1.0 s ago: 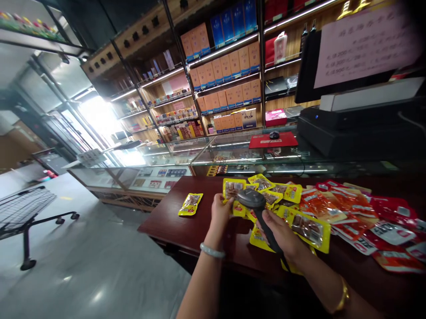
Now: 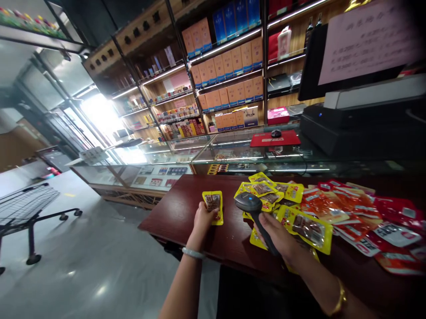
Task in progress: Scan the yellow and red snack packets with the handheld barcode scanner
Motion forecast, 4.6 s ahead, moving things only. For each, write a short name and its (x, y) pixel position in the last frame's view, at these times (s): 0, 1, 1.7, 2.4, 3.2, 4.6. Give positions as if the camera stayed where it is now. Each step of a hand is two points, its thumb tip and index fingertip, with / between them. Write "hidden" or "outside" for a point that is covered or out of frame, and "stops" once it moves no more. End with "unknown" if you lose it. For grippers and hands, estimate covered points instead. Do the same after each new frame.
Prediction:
handheld barcode scanner: (254, 209) (290, 209) (318, 219) (269, 192) (264, 197) (265, 196)
small yellow snack packet: (213, 206) (257, 192) hidden hidden hidden hidden
small yellow snack packet: hidden hidden (262, 187) (233, 199) (219, 202) (220, 211)
left hand: (217, 210)/(209, 208) (258, 192)/(249, 185) (281, 203)/(264, 196) (226, 204)/(219, 205) (211, 208)/(203, 209) (222, 203)/(217, 203)
right hand: (258, 213)/(259, 226) (299, 218)/(295, 233) (330, 228)/(313, 231) (278, 195)/(278, 210) (271, 199)/(273, 213) (272, 197)/(272, 209)

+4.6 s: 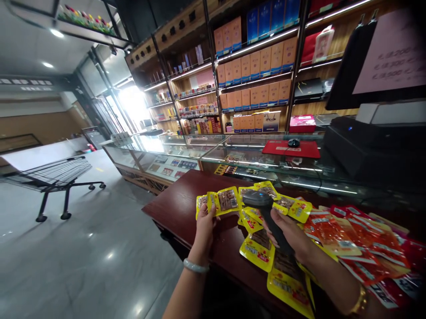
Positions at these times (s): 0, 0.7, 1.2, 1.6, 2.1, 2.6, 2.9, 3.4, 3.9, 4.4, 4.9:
handheld barcode scanner: (262, 206) (267, 203) (272, 199) (271, 200) (270, 201) (267, 203) (267, 203) (266, 203) (267, 203) (271, 200) (275, 197)
small yellow snack packet: (225, 201) (207, 201) stops
small yellow snack packet: hidden hidden (255, 213) (250, 213) (244, 201) (222, 198) (225, 199) (225, 199) (225, 199) hidden hidden
small yellow snack packet: hidden hidden (258, 223) (258, 223) (258, 223) (258, 223) (253, 221) (232, 207) (220, 199) (227, 191) (227, 191)
left hand: (217, 204)/(214, 202) (251, 210)/(242, 211) (250, 215)/(247, 211) (250, 215)/(246, 207) (244, 211)/(234, 210) (221, 203)/(210, 199) (249, 226)/(237, 218) (226, 210)/(222, 210) (217, 201)/(207, 193) (249, 197)/(237, 195) (241, 196)/(236, 196)
right hand: (269, 209)/(267, 222) (273, 205)/(272, 221) (281, 201)/(276, 215) (279, 202)/(271, 210) (277, 204)/(276, 218) (274, 205)/(274, 221) (274, 205)/(273, 218) (274, 206)/(271, 220) (274, 205)/(274, 220) (279, 202)/(276, 216) (282, 199)/(280, 215)

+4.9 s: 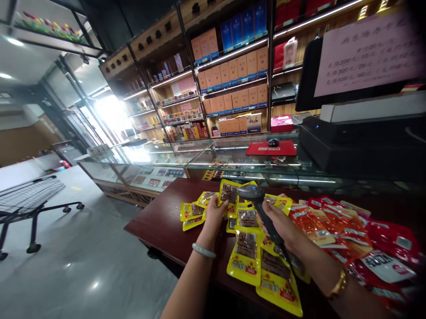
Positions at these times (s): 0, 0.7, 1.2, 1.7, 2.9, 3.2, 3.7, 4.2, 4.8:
handheld barcode scanner: (256, 199) (255, 202) (250, 211) (245, 217) (254, 205) (251, 208) (251, 207) (251, 206) (248, 212)
small yellow snack packet: (230, 196) (198, 198) stops
medium yellow snack packet: (245, 255) (245, 255) (237, 246) (222, 231) (230, 220) (226, 218) (207, 202) (207, 206) (207, 206)
medium yellow snack packet: (245, 219) (245, 219) (245, 219) (245, 219) (245, 219) (245, 219) (245, 219) (235, 208) (218, 202)
left hand: (227, 202)/(223, 202) (222, 206)/(216, 205) (236, 228)/(228, 224) (212, 219)/(210, 219) (227, 214)/(224, 217) (222, 214)/(218, 218) (218, 203)/(211, 202) (236, 216)/(231, 217) (230, 214)/(222, 206)
right hand: (262, 201)/(262, 216) (260, 203)/(260, 217) (256, 209)/(258, 222) (250, 216)/(255, 230) (259, 205)/(262, 219) (257, 207)/(261, 223) (257, 208)/(259, 223) (257, 206)/(259, 220) (254, 212)/(255, 224)

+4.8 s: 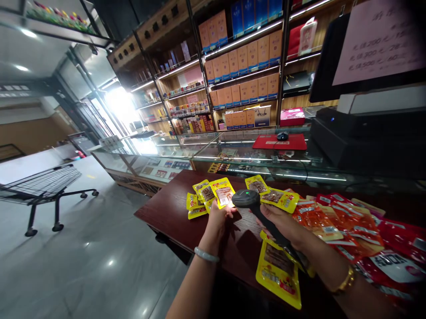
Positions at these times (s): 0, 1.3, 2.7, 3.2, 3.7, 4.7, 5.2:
handheld barcode scanner: (252, 204) (276, 185) (279, 188) (285, 187) (278, 188) (276, 190) (279, 189)
medium yellow snack packet: (223, 193) (175, 197) stops
small yellow snack packet: (257, 185) (253, 178) (196, 183) stops
small yellow snack packet: hidden hidden (266, 194) (272, 197) (265, 196) (221, 176) (224, 179)
left hand: (234, 205)/(226, 197) (264, 188)/(251, 186) (264, 194)/(257, 186) (274, 201)/(270, 195) (269, 205)/(258, 192) (219, 180)/(228, 177) (271, 213)/(262, 206)
right hand: (258, 204)/(259, 216) (283, 184)/(277, 194) (283, 186)/(285, 200) (287, 184)/(289, 198) (283, 187)/(286, 201) (280, 189)/(284, 204) (284, 187)/(287, 202)

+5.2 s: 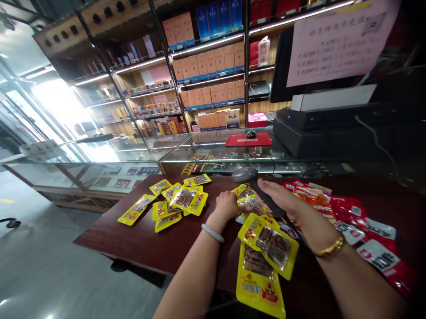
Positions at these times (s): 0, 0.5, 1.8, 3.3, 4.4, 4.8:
handheld barcode scanner: (252, 182) (251, 182) (252, 182) (267, 173) (264, 178) (255, 183)
small yellow snack packet: (250, 204) (232, 196) (213, 188) stops
small yellow snack packet: (242, 191) (242, 191) (247, 192) (256, 180) (233, 181) (218, 185)
left hand: (247, 209)/(237, 203) (222, 184)/(218, 189) (246, 188)/(240, 187) (261, 183)/(249, 180) (231, 190)/(223, 185) (215, 193)/(206, 190)
right hand: (256, 179)/(260, 194) (255, 180)/(259, 194) (255, 179)/(257, 193) (270, 169)/(268, 182) (266, 173)/(269, 189) (256, 180)/(259, 193)

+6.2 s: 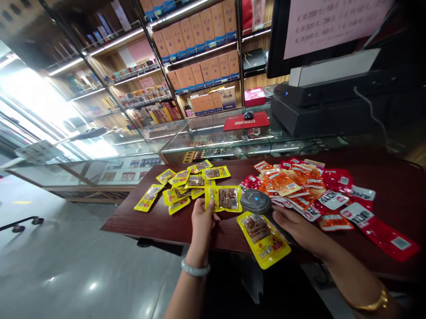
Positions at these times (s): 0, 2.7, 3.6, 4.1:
handheld barcode scanner: (262, 206) (283, 206) (264, 185) (270, 169)
small yellow snack packet: (216, 173) (216, 173) (203, 167) (203, 172)
large yellow snack packet: (224, 198) (193, 196) (188, 204) (188, 204)
large yellow snack packet: (264, 238) (186, 201) (176, 216) (176, 216)
small red snack packet: (249, 184) (249, 184) (249, 184) (236, 177)
left hand: (215, 199)/(210, 204) (209, 201)/(203, 188) (227, 175)/(219, 169) (238, 181)/(230, 178)
right hand: (270, 212)/(261, 213) (298, 213)/(282, 218) (271, 183)/(269, 198) (277, 164)/(280, 182)

